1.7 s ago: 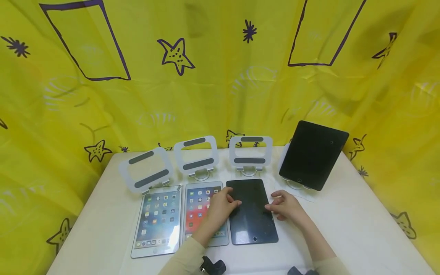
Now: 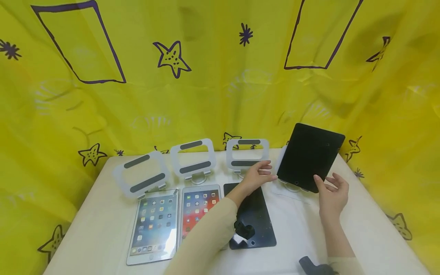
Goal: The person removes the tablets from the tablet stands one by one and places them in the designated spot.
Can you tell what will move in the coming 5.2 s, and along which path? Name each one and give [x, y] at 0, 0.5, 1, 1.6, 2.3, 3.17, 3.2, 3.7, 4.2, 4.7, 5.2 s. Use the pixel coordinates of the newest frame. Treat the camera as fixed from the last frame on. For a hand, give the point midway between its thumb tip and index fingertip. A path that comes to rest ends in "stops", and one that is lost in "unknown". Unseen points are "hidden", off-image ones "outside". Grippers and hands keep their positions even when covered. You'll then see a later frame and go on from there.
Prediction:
black tablet: [310, 157] [311, 157] [311, 157] [313, 159] [311, 159] [296, 160] [295, 160] [282, 171] [273, 187] [273, 201] [271, 213]
left hand: [278, 169] [283, 163] [295, 156] [293, 155] [290, 157] [278, 160] [277, 161] [266, 171] [259, 187] [257, 201] [254, 210]
right hand: [329, 174] [331, 168] [330, 163] [331, 167] [331, 167] [321, 164] [320, 165] [307, 171] [297, 186] [294, 200] [290, 211]

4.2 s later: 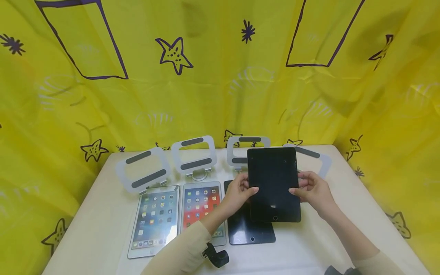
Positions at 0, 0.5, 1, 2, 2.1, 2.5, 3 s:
black tablet: [274, 184] [273, 199] [270, 210] [280, 216] [282, 215] [291, 211] hidden
left hand: [260, 185] [258, 198] [254, 207] [265, 212] [268, 211] [276, 209] unknown
right hand: [297, 183] [294, 197] [289, 208] [299, 213] [301, 213] [307, 211] unknown

